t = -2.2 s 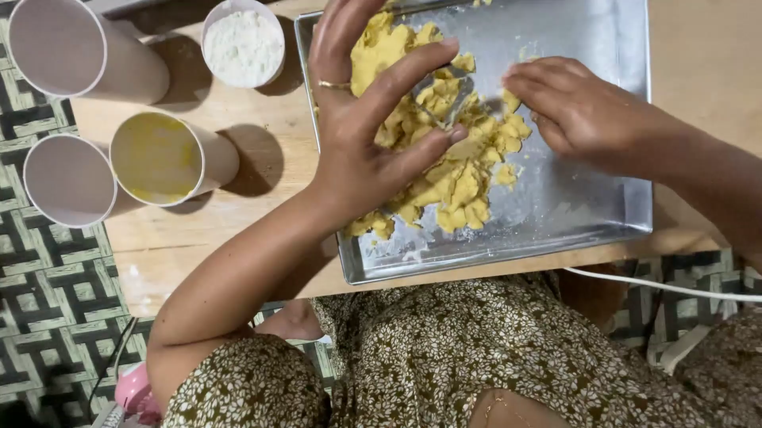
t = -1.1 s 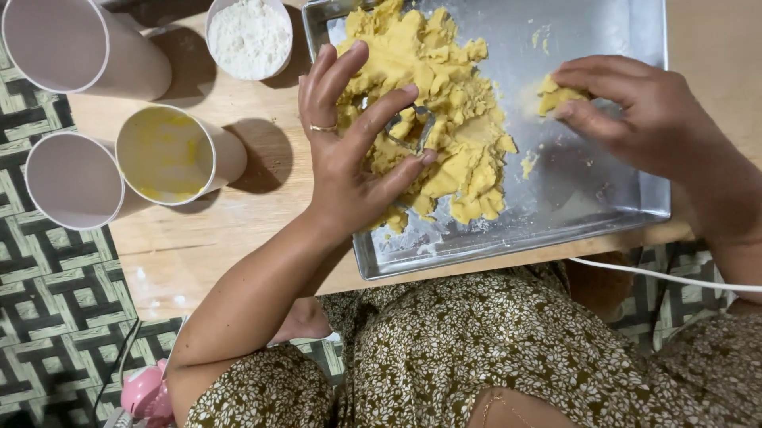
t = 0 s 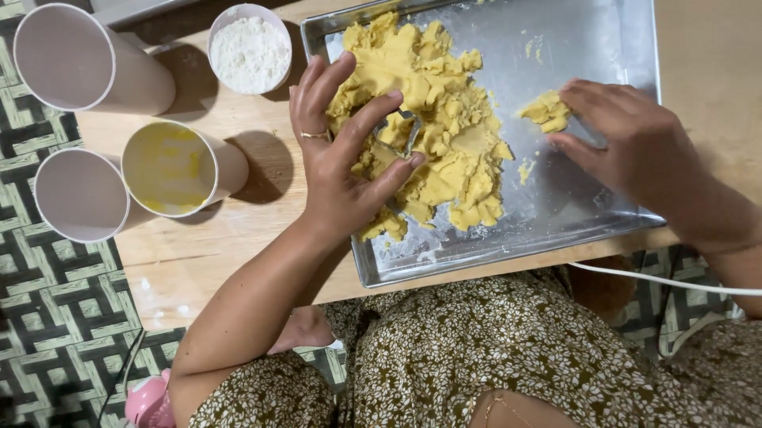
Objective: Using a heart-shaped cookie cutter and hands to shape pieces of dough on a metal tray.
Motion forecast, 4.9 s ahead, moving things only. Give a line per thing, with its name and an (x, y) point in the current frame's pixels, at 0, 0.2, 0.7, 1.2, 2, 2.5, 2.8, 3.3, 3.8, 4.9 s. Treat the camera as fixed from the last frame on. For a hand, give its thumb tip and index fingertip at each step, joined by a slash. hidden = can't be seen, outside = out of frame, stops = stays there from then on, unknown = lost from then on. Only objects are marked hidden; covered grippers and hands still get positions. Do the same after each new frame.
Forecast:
heart-shaped metal cookie cutter: (398, 133) (399, 132) (397, 132) (380, 114) (310, 84) (318, 73) (310, 67) (296, 63) (301, 65) (332, 151)
small piece of yellow dough: (547, 112) (546, 108) (528, 113) (533, 108) (531, 112) (525, 108) (526, 107) hidden hidden (555, 61)
left hand: (418, 149)/(398, 102) (419, 148)/(398, 101) (416, 149)/(396, 102) (403, 131)/(377, 81) (335, 90)/(294, 55) (342, 82)/(306, 45) (332, 85)/(290, 41) (320, 75)/(278, 38) (327, 77)/(279, 36) (370, 172)/(307, 122)
right hand: (558, 145)/(565, 97) (569, 121)/(564, 98) (564, 112)/(529, 97) (543, 133)/(518, 118) (532, 133)/(509, 117) (527, 130)/(505, 116) (531, 126)/(509, 111) (531, 129)/(510, 113) (527, 129)/(509, 105) (556, 85)/(546, 49)

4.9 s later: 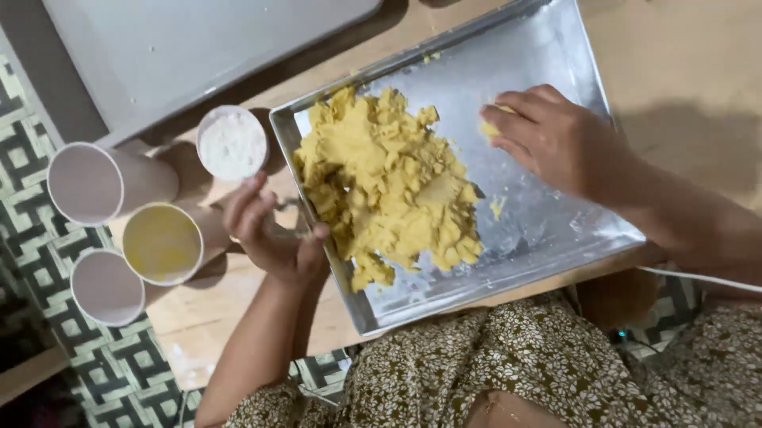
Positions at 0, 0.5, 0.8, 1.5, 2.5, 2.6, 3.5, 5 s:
small piece of yellow dough: (495, 122) (496, 107) (497, 97) (547, 97) (570, 90) (570, 91) (498, 97) (554, 89)
left hand: (325, 234)/(267, 197) (328, 250)/(282, 208) (327, 250)/(283, 205) (328, 243)/(286, 197) (324, 240)/(284, 192) (325, 241)/(285, 193) (331, 247)/(291, 200) (330, 249)/(293, 199)
right hand: (500, 142)/(485, 113) (519, 126)/(463, 105) (502, 120)/(484, 94) (526, 92)/(510, 87) (588, 29)/(564, 98) (586, 27)/(565, 100) (498, 106)/(490, 83) (568, 48)/(545, 100)

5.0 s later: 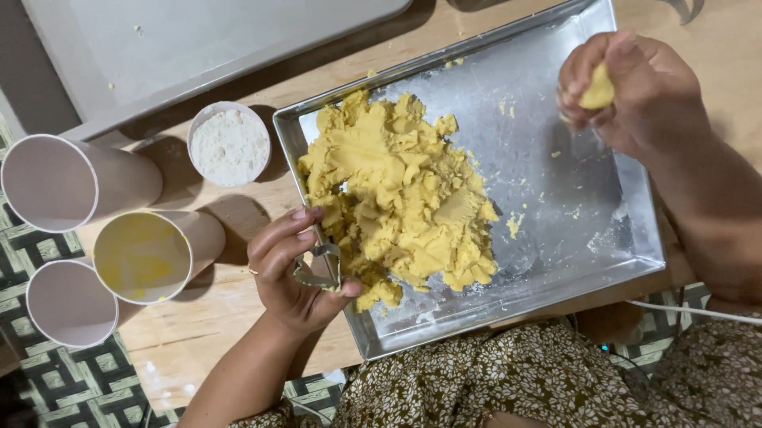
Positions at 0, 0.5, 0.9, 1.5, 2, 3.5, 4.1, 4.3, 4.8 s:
small piece of yellow dough: (598, 88) (611, 91) (538, 83) (524, 82) stops
right hand: (618, 40)/(585, 99) (619, 21)/(600, 97) (562, 80)/(555, 48) (528, 138)/(538, 64) (514, 150)/(520, 64) (509, 169)/(513, 66) (522, 157)/(534, 47) (523, 150)/(544, 37) (523, 144)/(546, 50)

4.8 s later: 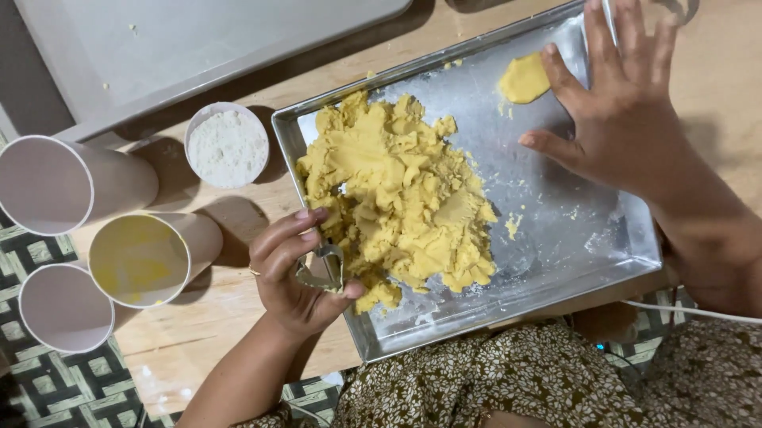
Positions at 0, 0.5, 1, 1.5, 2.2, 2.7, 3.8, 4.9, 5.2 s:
heart-shaped metal cookie cutter: (320, 267) (320, 265) (320, 265) (320, 264) (321, 265) (324, 267) (473, 138) (532, 75) (531, 72)
left hand: (358, 289)/(315, 240) (359, 286)/(312, 238) (360, 285)/(313, 238) (360, 286)/(313, 238) (360, 285)/(313, 238) (362, 286)/(318, 241) (388, 251)/(330, 211) (381, 240)/(355, 202) (382, 241)/(356, 201)
right hand: (524, 144)/(546, 52) (504, 161)/(518, 63) (505, 161)/(516, 50) (503, 145)/(532, 48) (502, 149)/(521, 52) (515, 146)/(547, 32) (479, 175)/(446, 115) (544, 79)/(532, 48) (559, 63)/(536, 45)

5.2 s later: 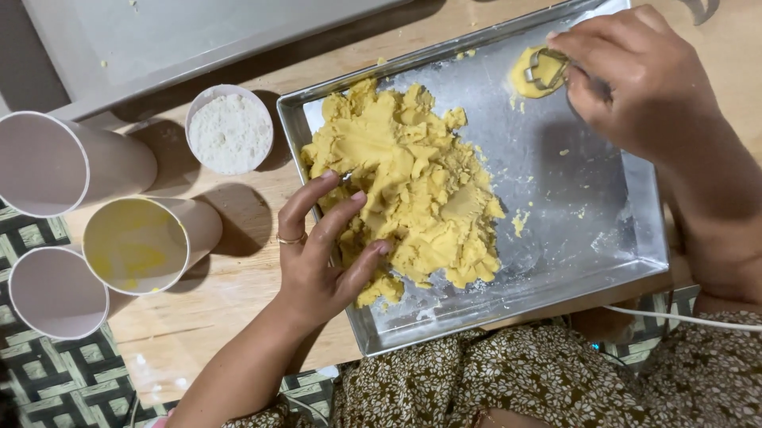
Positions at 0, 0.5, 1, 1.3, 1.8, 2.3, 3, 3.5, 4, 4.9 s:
right hand: (576, 60)/(554, 40) (564, 67)/(543, 54) (557, 69)/(539, 56) (554, 72)/(537, 57) (552, 76)/(535, 57) (551, 75)/(534, 58) (573, 51)/(574, 59) (572, 52)/(569, 64) (553, 76)/(539, 52) (524, 59)/(510, 52)

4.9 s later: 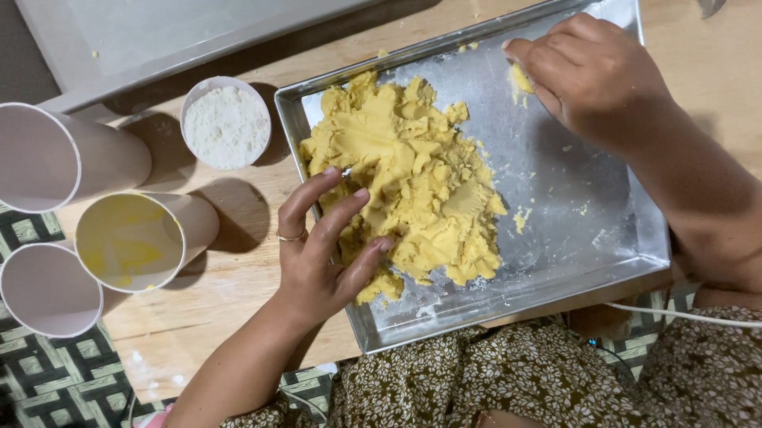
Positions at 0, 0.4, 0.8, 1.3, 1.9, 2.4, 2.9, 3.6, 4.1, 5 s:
small piece of yellow dough: (524, 76) (524, 76) (524, 76) (524, 76) (524, 76) (524, 76) (524, 76) (542, 62) (539, 60) (522, 63)
right hand: (526, 53)/(512, 46) (558, 29)/(546, 19) (540, 36)/(532, 20) (567, 27)/outside (570, 47)/(558, 30) (555, 118)/(564, 36) (549, 90)/(557, 20) (575, 49)/(566, 39) (585, 46)/(561, 31) (571, 63)/(526, 27)

